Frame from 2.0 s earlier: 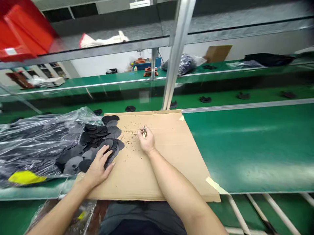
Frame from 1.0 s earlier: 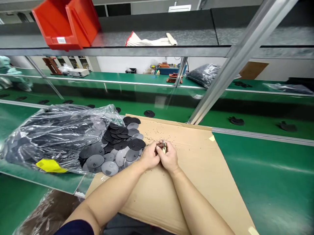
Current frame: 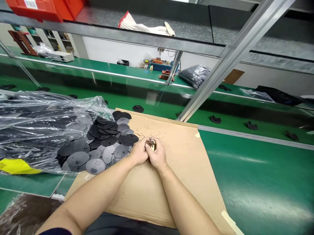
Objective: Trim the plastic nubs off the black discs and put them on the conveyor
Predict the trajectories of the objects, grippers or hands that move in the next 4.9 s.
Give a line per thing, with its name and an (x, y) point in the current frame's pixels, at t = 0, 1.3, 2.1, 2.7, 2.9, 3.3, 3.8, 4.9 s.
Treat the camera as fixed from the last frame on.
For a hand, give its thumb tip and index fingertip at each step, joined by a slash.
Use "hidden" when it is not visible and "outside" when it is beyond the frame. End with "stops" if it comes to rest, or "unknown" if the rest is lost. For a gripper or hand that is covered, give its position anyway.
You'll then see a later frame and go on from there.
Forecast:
left hand: (148, 149)/(152, 142) (150, 149)/(152, 143) (149, 149)/(152, 143) (150, 149)/(152, 143) (149, 149)/(152, 143) (149, 149)/(152, 144) (149, 149)/(151, 144) (154, 148)/(154, 141)

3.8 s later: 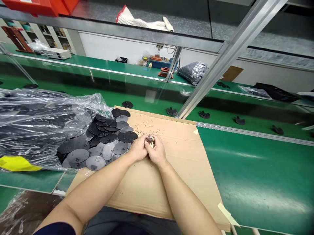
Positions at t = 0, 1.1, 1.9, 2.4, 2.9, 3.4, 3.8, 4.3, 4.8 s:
small cutters with cream handles: (151, 141) hidden hidden hidden (140, 144) (132, 149) (145, 141) (150, 142) (155, 143)
curved black plastic piece: (172, 112) hidden hidden hidden (112, 124) (117, 121) (125, 126) (128, 128) (134, 131)
flat black plastic disc: hidden hidden hidden hidden hidden hidden (141, 147) (143, 140) (146, 135)

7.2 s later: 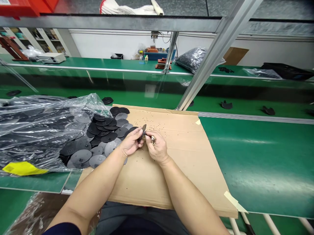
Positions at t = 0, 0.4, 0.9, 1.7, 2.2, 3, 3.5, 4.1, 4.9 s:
small cutters with cream handles: (153, 140) (155, 137) (147, 133) (147, 132) (155, 135) (144, 140) (143, 142) (142, 140) (154, 137)
curved black plastic piece: (143, 131) (142, 130) (137, 126) (137, 127) (137, 126) (131, 132) (133, 135) (135, 135) (134, 125)
flat black plastic disc: (144, 131) (143, 130) (138, 127) (138, 128) (138, 126) (132, 132) (134, 135) (136, 135) (135, 126)
left hand: (143, 131)/(146, 129) (143, 130)/(143, 127) (139, 126)/(137, 123) (141, 128)/(138, 122) (138, 126)/(136, 121) (135, 126)/(136, 125) (138, 129)/(138, 127) (139, 129)/(139, 128) (136, 126)/(134, 123)
right hand: (147, 137)/(145, 134) (147, 135)/(150, 131) (145, 137)/(145, 127) (150, 138)/(144, 128) (148, 134)/(148, 125) (142, 143)/(139, 133) (143, 145)/(138, 137) (145, 144)/(139, 136) (153, 132)/(149, 129)

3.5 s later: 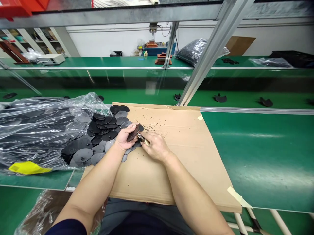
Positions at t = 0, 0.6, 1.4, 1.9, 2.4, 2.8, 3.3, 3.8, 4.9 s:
small cutters with cream handles: (143, 139) (142, 137) (155, 134) (155, 134) (156, 133) (160, 134) (158, 130) (156, 128) (144, 136)
curved black plastic piece: (134, 133) (136, 132) (135, 123) (132, 99) (121, 98) stops
flat black plastic disc: (135, 133) (137, 132) (136, 124) (133, 99) (121, 98) stops
curved black plastic piece: (177, 97) (177, 97) (177, 97) (177, 97) (177, 97) (177, 97) (162, 94) (133, 128) (128, 130)
left hand: (137, 126)/(138, 125) (138, 127)/(138, 126) (136, 124)/(134, 121) (136, 100)/(137, 96) (153, 97)/(151, 94) (176, 98)/(171, 93) (155, 94)/(152, 93) (132, 125)/(130, 120) (129, 124)/(130, 121)
right hand: (143, 142)/(138, 135) (146, 141)/(139, 134) (153, 129)/(149, 127) (152, 128)/(151, 127) (154, 127)/(151, 126) (155, 127)/(156, 126) (158, 122)/(156, 121) (149, 133)/(152, 121) (146, 138)/(141, 129)

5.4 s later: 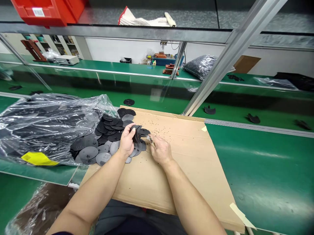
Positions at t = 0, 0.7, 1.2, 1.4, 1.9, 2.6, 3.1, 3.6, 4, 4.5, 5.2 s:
small cutters with cream handles: (150, 140) (156, 138) (155, 138) (151, 142) (145, 145) (144, 145) (147, 143) (138, 151) (149, 147) (158, 146) (158, 140)
curved black plastic piece: (136, 133) (142, 132) (141, 131) (139, 131) (138, 137) (140, 140) (138, 134) (135, 125) (133, 125) (142, 134) (143, 135)
flat black plastic disc: hidden hidden hidden hidden hidden hidden (141, 146) (139, 143) (141, 148) (149, 139) (148, 137)
left hand: (137, 128)/(135, 124) (139, 130)/(138, 126) (140, 131)/(136, 126) (138, 128)/(137, 127) (140, 132)/(141, 129) (141, 134)/(142, 131) (138, 129)/(138, 126) (135, 127)/(133, 126) (137, 129)/(134, 126) (148, 139)/(146, 132) (149, 138)/(146, 134)
right hand: (153, 144)/(147, 135) (149, 140)/(149, 134) (149, 141)/(149, 133) (148, 144)/(145, 136) (147, 148)/(141, 139) (149, 150)/(143, 142) (148, 146)/(144, 139) (141, 154)/(135, 149) (146, 148)/(143, 145) (152, 141)/(152, 141) (151, 138)/(152, 139)

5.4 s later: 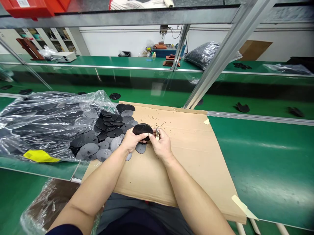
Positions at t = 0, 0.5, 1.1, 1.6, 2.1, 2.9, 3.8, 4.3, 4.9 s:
small cutters with cream handles: (158, 134) (156, 135) (157, 137) (154, 139) (157, 137) (169, 132) (173, 134) (164, 133) (151, 135)
curved black plastic piece: (140, 130) (141, 130) (142, 130) (146, 131) (143, 129) (146, 99) (142, 99) stops
flat black plastic disc: (146, 131) (147, 132) (146, 131) (147, 131) (144, 130) (148, 99) (142, 99) stops
curved black plastic piece: (200, 102) (200, 102) hidden hidden hidden hidden hidden (155, 114) (135, 122)
left hand: (148, 134)/(145, 129) (148, 135)/(147, 129) (147, 131)/(144, 126) (145, 130)/(147, 127) (144, 129)/(139, 123) (149, 101)/(150, 95) (189, 99)/(184, 94) (152, 109)/(148, 105) (138, 123)/(135, 118)
right hand: (150, 133)/(151, 132) (148, 134)/(150, 135) (150, 134)/(149, 133) (149, 137)/(145, 134) (152, 133)/(150, 132) (163, 126)/(162, 129) (169, 128)/(170, 129) (157, 128)/(163, 126) (148, 136)/(149, 127)

